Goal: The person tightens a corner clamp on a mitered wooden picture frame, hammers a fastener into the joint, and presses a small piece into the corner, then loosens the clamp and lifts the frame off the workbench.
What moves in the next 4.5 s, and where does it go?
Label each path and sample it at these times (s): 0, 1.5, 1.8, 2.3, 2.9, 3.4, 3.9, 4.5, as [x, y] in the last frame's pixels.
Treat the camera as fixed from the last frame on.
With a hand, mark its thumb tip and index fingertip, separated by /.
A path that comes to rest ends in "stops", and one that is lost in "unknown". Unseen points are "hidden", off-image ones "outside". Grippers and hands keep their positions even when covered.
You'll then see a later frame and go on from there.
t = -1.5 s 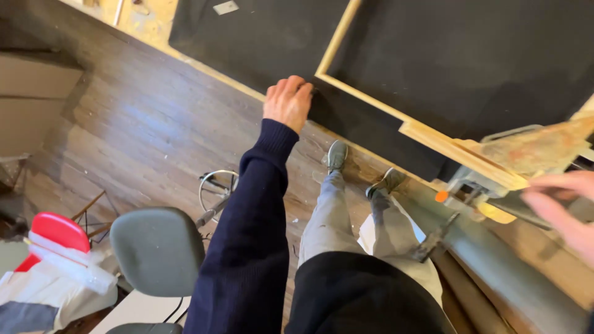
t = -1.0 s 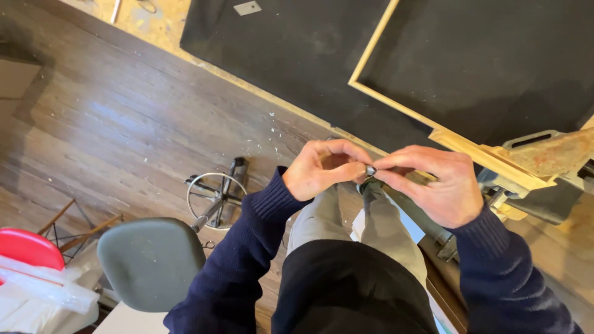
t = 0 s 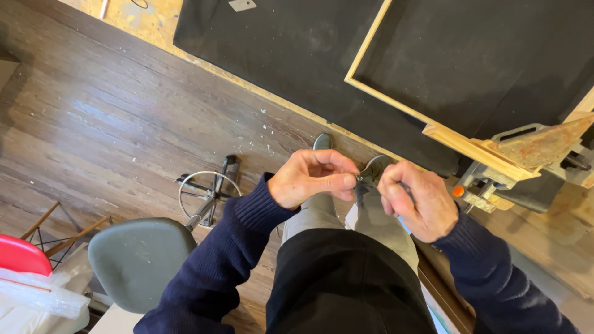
strip of metal V-nails: [359, 178] [374, 191] [371, 194] [336, 125] [301, 56] [309, 42] stops
single small metal V-nail: hidden hidden hidden [397, 193] [417, 166] [403, 169] [403, 187] [404, 199]
left hand: [346, 181]/[355, 174] [362, 193]/[371, 185] [362, 198]/[371, 193] [362, 199]/[374, 195] [317, 70]/[320, 44] [396, 177]/[400, 164] [387, 177]/[384, 164] [365, 197]/[364, 186]
right hand: [385, 188]/[390, 188] [384, 200]/[380, 181] [381, 205]/[376, 187] [400, 197]/[404, 193] [431, 166]/[419, 171] [417, 165]/[416, 184] [414, 185]/[411, 193] [413, 204]/[410, 204]

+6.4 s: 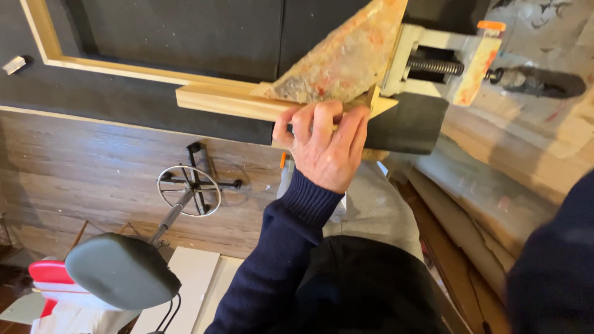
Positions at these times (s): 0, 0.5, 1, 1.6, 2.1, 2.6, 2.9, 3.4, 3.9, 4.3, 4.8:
wooden-handled hammer: hidden [468, 156] [425, 168] [428, 166] [424, 166] [431, 167] [422, 168] [441, 170] [441, 181] [408, 163] [379, 141]
left hand: [365, 117]/[363, 111] [362, 111]/[359, 104] [355, 116]/[354, 105] [356, 115]/[354, 102] [354, 112]/[354, 105] [355, 112]/[354, 103] [354, 113]/[353, 103] [340, 111]/[329, 86] unknown

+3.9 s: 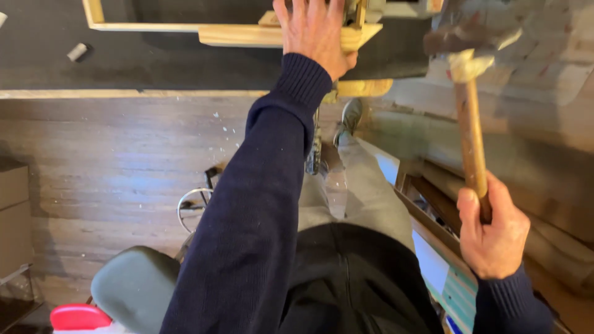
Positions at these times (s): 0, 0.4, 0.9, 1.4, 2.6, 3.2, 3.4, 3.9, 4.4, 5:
wooden-handled hammer: [470, 119] [419, 107] [365, 98] [408, 88] [362, 89] [407, 84] [377, 81] hidden hidden hidden
metal corner clamp with two screw handles: [376, 9] [376, 9] [376, 9] [376, 9] [376, 9] [376, 9] [376, 9] [376, 9] [376, 9] [397, 44]
right hand: [468, 189]/[479, 169] [436, 179]/[451, 158] [416, 160]/[426, 141] [431, 158]/[438, 141] [426, 151]/[434, 139] [437, 154]/[442, 139] [431, 145]/[439, 138] outside outside [510, 28]/[535, 23]

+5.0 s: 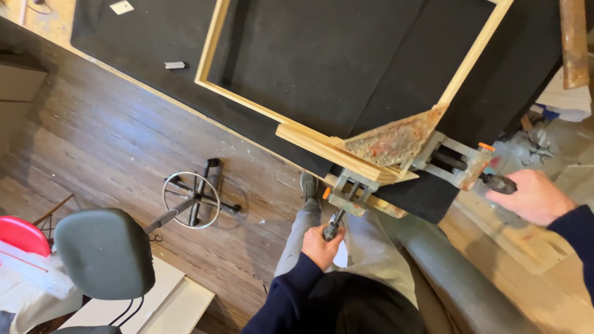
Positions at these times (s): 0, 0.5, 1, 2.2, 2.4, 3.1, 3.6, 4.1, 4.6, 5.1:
paint-stained triangular wood piece: [400, 140] [400, 140] [400, 140] [400, 140] [400, 140] [400, 140] [400, 140] [400, 140] [422, 152] [374, 97]
metal corner clamp with two screw handles: [407, 167] [397, 159] [393, 156] [405, 167] [404, 171] [409, 169] [407, 168] [432, 171] [419, 182] [394, 165]
left hand: [343, 230]/[336, 238] [332, 226]/[321, 236] [336, 237]/[328, 244] [338, 246]/[321, 232] [332, 246]/[326, 240] [334, 244]/[324, 230] [317, 228]/[334, 236] [401, 168]/[381, 134] [414, 176]/[415, 127] [371, 121]/[370, 73]
right hand: [487, 194]/[504, 198] [482, 185]/[498, 180] [484, 184]/[501, 171] [537, 186]/[509, 208] [530, 191]/[515, 204] [541, 203]/[523, 204] [524, 206]/[538, 192] [543, 188]/[546, 187] [539, 205]/[545, 202] [523, 162]/[534, 157]

